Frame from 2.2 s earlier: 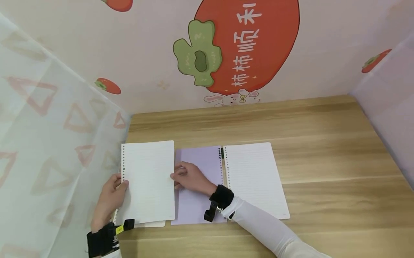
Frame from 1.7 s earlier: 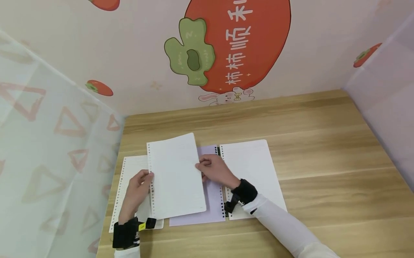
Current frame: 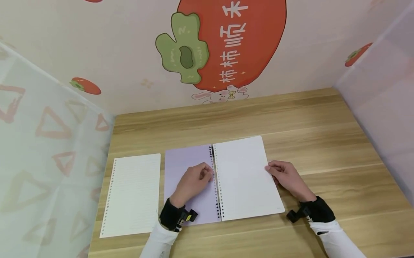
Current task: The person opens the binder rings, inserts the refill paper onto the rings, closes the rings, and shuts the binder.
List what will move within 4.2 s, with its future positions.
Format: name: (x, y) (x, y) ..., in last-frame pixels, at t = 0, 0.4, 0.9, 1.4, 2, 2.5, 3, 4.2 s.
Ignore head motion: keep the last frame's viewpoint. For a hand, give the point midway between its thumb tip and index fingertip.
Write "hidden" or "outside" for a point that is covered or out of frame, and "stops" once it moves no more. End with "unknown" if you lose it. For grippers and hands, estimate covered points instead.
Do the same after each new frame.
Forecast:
left hand: (209, 175) (215, 164) (217, 164) (216, 169) (223, 199) (225, 209) (226, 216) (130, 173)
right hand: (263, 169) (264, 168) (264, 169) (264, 170) (264, 170) (266, 172) (268, 168) (182, 184)

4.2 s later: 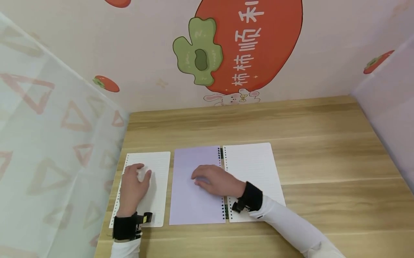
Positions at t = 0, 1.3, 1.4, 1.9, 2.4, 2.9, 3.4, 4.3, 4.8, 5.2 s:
white punched refill sheet: (143, 188) (143, 189) (143, 190) (142, 188) (139, 186) (152, 180) (182, 172) (226, 179) (246, 183) (254, 181)
left hand: (141, 169) (118, 177) (117, 178) (115, 177) (110, 175) (124, 169) (155, 163) (197, 169) (215, 173) (221, 171)
right hand: (190, 183) (162, 221) (162, 221) (161, 221) (159, 197) (177, 170) (201, 162) (244, 171) (265, 177) (272, 175)

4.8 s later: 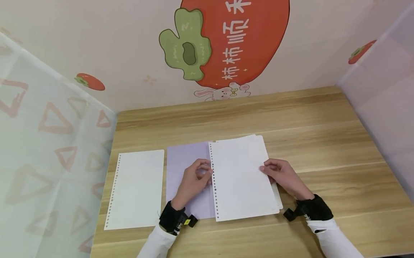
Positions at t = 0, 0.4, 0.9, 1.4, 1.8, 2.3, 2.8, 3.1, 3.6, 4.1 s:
white punched refill sheet: (240, 177) (247, 175) stops
left hand: (209, 169) (215, 166) (218, 161) (221, 161) (221, 161) (221, 159) (219, 168) (222, 185) (226, 202) (228, 208)
right hand: (259, 170) (265, 168) stops

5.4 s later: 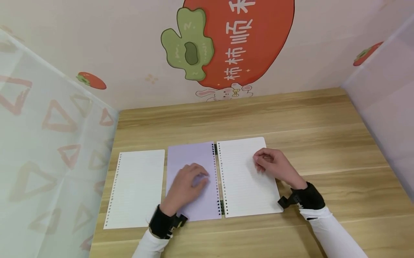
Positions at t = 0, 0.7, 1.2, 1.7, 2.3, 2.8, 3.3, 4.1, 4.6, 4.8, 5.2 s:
white punched refill sheet: (137, 188) (137, 188) (137, 188) (136, 189) (135, 188) (135, 184) (156, 179) (197, 177) (218, 178) (226, 178) (238, 178)
left hand: (205, 179) (138, 165) (113, 172) (110, 175) (113, 178) (113, 176) (135, 170) (172, 168) (190, 172) (197, 172) (207, 171)
right hand: (252, 160) (191, 176) (155, 215) (157, 217) (158, 216) (164, 190) (177, 167) (215, 165) (237, 169) (245, 169) (257, 168)

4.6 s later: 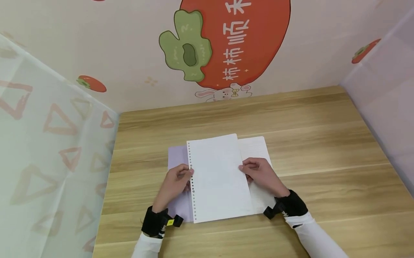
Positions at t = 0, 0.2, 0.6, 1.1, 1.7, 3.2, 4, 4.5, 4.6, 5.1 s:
white punched refill sheet: (218, 178) (226, 178) (239, 178) (247, 176) stops
left hand: (190, 172) (197, 172) (207, 171) (212, 168) (221, 167) (221, 178) (227, 209) (228, 210) (228, 210) (213, 177)
right hand: (237, 169) (245, 168) (257, 167) (265, 166) (266, 166) (266, 166) (267, 167) (268, 166) (268, 166) (252, 153)

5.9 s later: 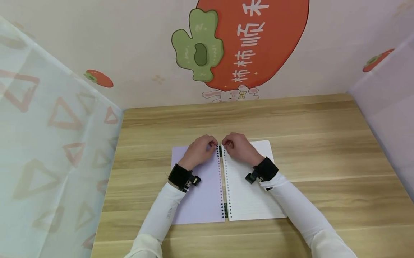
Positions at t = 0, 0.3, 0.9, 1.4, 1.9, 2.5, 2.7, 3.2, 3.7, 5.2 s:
left hand: (214, 147) (213, 147) (215, 147) (216, 146) (217, 146) (215, 153) (216, 156) (217, 156) (216, 158) (221, 207)
right hand: (221, 145) (222, 145) (221, 145) (220, 145) (220, 145) (224, 150) (223, 154) (223, 155) (223, 156) (226, 206)

